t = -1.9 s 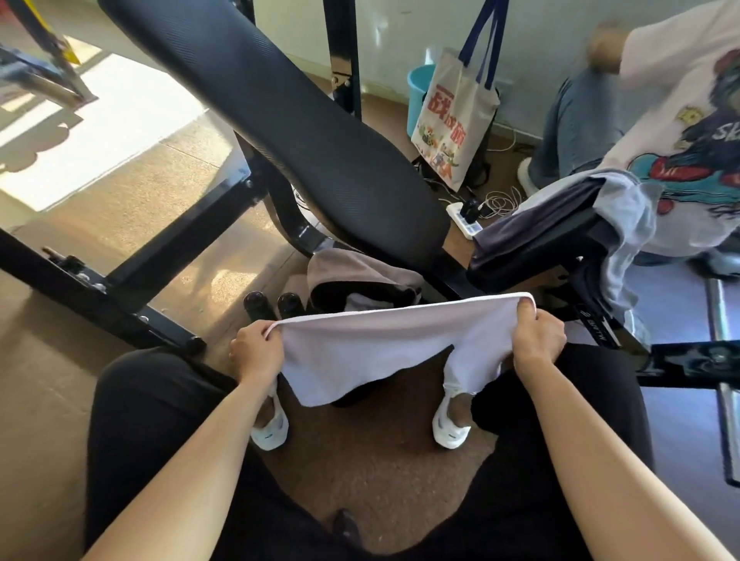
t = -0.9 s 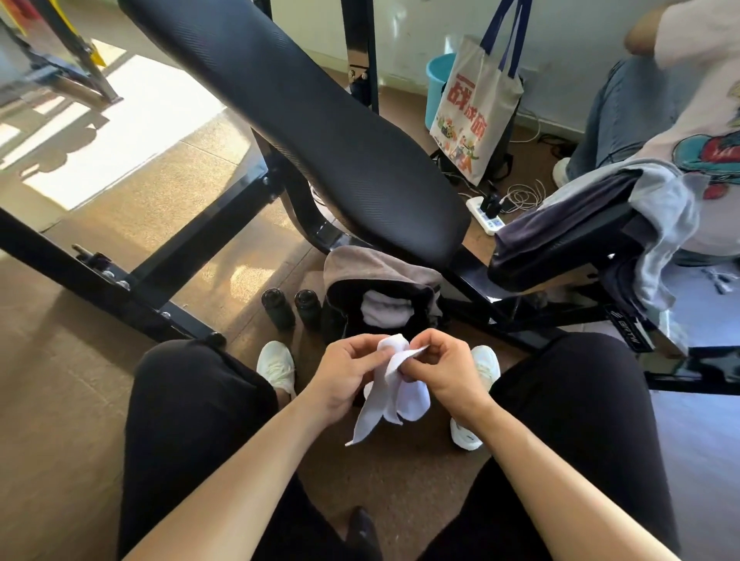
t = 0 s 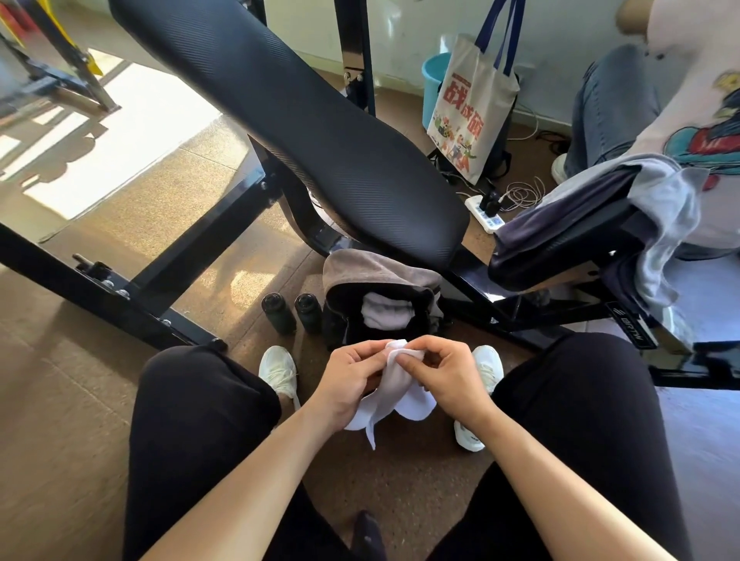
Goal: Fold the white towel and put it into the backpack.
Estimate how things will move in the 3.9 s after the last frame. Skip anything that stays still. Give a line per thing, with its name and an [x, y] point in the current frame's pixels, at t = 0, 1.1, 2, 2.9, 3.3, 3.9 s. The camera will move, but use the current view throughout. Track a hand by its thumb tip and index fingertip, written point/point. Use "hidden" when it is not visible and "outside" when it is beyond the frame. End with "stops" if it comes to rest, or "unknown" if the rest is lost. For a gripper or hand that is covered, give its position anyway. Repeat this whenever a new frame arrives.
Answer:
white towel: [391, 391] [430, 364] [460, 366] [390, 356] [396, 353] [383, 396]
left hand: [389, 349]/[400, 342] [403, 387]/[404, 365] [392, 374]/[393, 371] [303, 311]/[303, 311] [348, 327]/[349, 339] [398, 363]/[380, 346]
right hand: [398, 358]/[399, 354] [445, 324]/[439, 328] [515, 290]/[506, 299] [487, 309]/[485, 315] [451, 326]/[452, 334] [409, 368]/[382, 357]

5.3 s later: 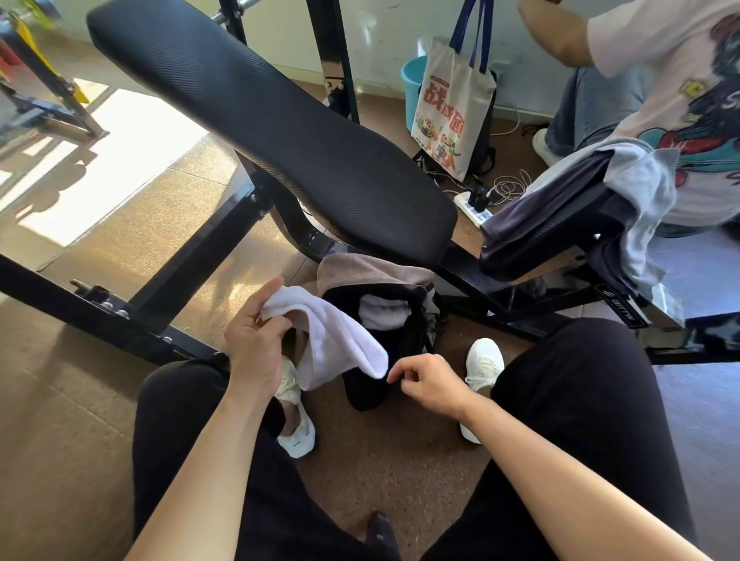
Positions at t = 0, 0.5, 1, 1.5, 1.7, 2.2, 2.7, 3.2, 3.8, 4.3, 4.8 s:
white towel: [327, 337] [331, 347] [322, 339] [335, 357] [344, 342] [341, 345] [343, 319] [338, 338] [337, 336] [373, 329] [374, 345]
left hand: [293, 319]/[284, 283] [289, 328]/[286, 304] [279, 319]/[282, 310] [288, 319]/[290, 300] [291, 315]/[291, 297] [317, 284]/[307, 276] [311, 261]/[298, 269] [331, 263]/[314, 278] [272, 274]/[265, 289] [287, 310]/[288, 306] [310, 306]/[304, 317]
right hand: [408, 384]/[389, 384] [381, 368]/[368, 355] [360, 386]/[350, 373] [394, 381]/[386, 384] [415, 354]/[405, 354] [392, 381]/[406, 379] [389, 375]/[384, 343] [354, 420]/[331, 379] [412, 334]/[403, 306] [449, 291]/[448, 309] [439, 312]/[438, 313]

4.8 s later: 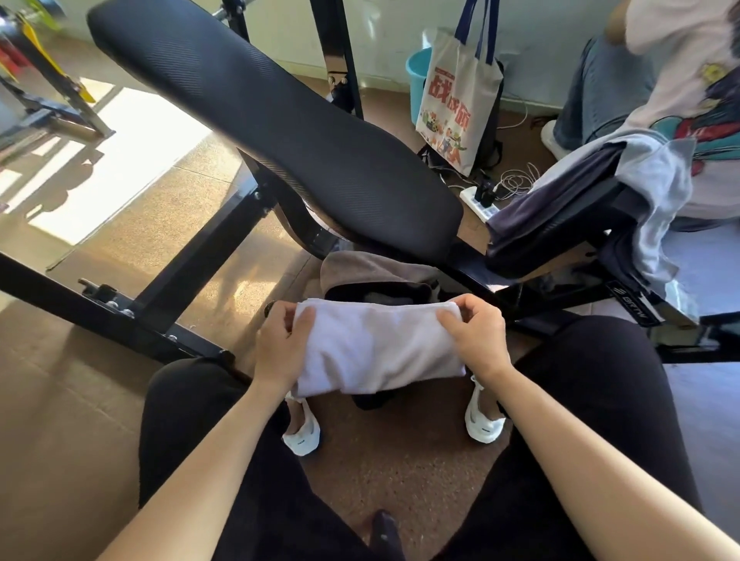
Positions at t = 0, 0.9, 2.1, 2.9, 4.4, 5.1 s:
white towel: [377, 346] [392, 369] [410, 357] [407, 372] [394, 345] [374, 399]
left hand: [311, 306]/[305, 317] [366, 350]/[376, 331] [385, 343]/[379, 324] [397, 369]/[389, 351] [345, 348]/[362, 326] [400, 388]/[389, 381]
right hand: [443, 311]/[442, 313] [401, 354]/[397, 335] [429, 305]/[413, 317] [416, 319]/[414, 331] [432, 344]/[416, 324] [427, 368]/[398, 372]

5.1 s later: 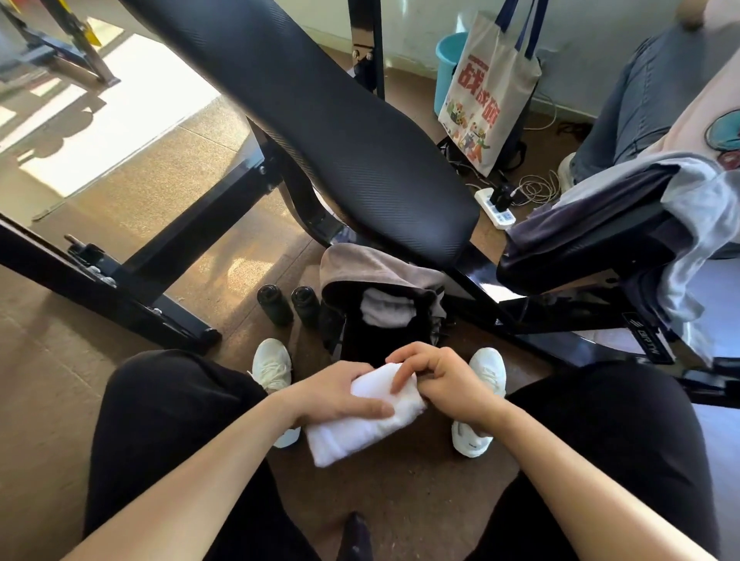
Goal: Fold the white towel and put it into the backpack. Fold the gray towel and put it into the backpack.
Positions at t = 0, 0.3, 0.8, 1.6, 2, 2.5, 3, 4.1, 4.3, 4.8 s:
white towel: [364, 416] [364, 359] [395, 311] [401, 322] [390, 304] stops
gray towel: [697, 206] [697, 206] [697, 206] [697, 206] [697, 206] [697, 206] [697, 206] [690, 193] [671, 199] [660, 211]
gray and black backpack: [382, 310] [382, 310] [377, 293] [387, 298] [380, 312] [375, 330] stops
left hand: [395, 409]/[383, 397] [377, 350]/[361, 335] [390, 316]/[381, 296] [399, 319]/[398, 308] [389, 322]/[394, 306] [414, 279]/[428, 275] [588, 223]/[593, 207] [612, 139]/[625, 145] [562, 151]/[574, 154] [574, 150]/[575, 165]
right hand: [425, 388]/[395, 392] [402, 328]/[396, 316] [402, 242]/[399, 234] [400, 229]/[393, 224] [400, 248]/[391, 244] [456, 257]/[461, 263] [674, 237]/[735, 230] [657, 227]/[728, 211] [675, 238]/[727, 208] [699, 232]/[718, 231]

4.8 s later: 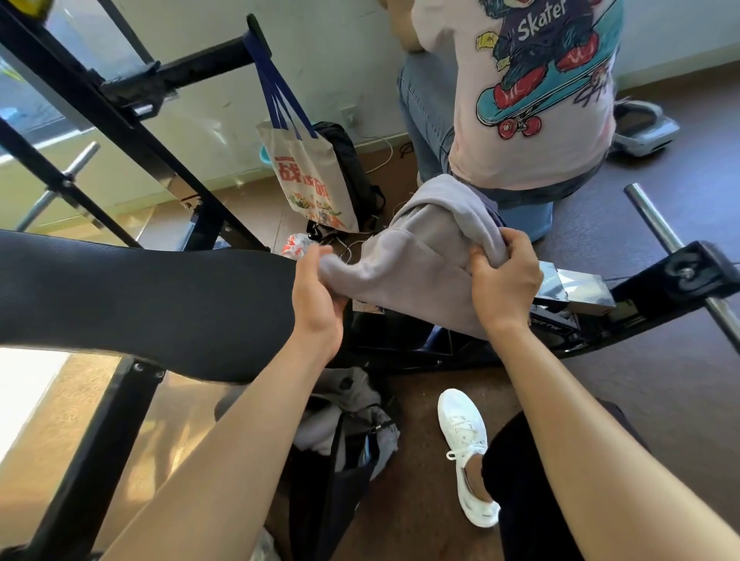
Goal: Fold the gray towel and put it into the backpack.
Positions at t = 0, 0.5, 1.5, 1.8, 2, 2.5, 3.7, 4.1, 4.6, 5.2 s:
gray towel: [425, 254] [401, 279] [285, 505] outside [320, 542] [350, 480] outside outside outside outside
left hand: [321, 247]/[341, 250] [381, 255]/[384, 257] [232, 500]/[236, 502] outside outside outside outside outside outside outside
right hand: [477, 243]/[493, 232] [419, 275]/[410, 253] [260, 528]/[270, 484] [293, 546]/[285, 537] [351, 513]/[323, 509] [369, 440]/[359, 464] outside outside/[290, 554] outside outside

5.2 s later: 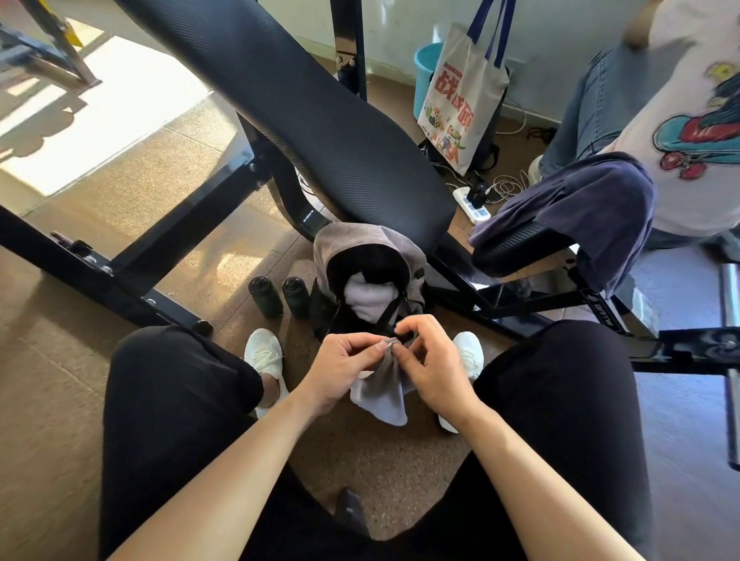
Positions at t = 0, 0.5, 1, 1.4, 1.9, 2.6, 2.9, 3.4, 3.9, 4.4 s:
gray towel: [383, 384] [400, 385] [422, 360] [430, 352] [435, 335] [388, 314] [378, 340] [381, 331] [385, 342] [384, 362]
left hand: [382, 346]/[393, 339] [387, 361]/[384, 353] [415, 378]/[413, 362] [386, 377]/[377, 382] [354, 354]/[348, 357] [293, 298]/[300, 288] [292, 306]/[293, 285] [294, 288]/[292, 298] [358, 331]/[356, 340] [377, 350]/[383, 347]
right hand: [395, 348]/[395, 332] [416, 336]/[410, 337] [438, 325]/[432, 322] [474, 301]/[468, 300] [522, 287]/[516, 286] [482, 292]/[477, 295] [483, 296]/[477, 298] [480, 297]/[476, 301] [417, 330]/[422, 333] [394, 357]/[392, 342]

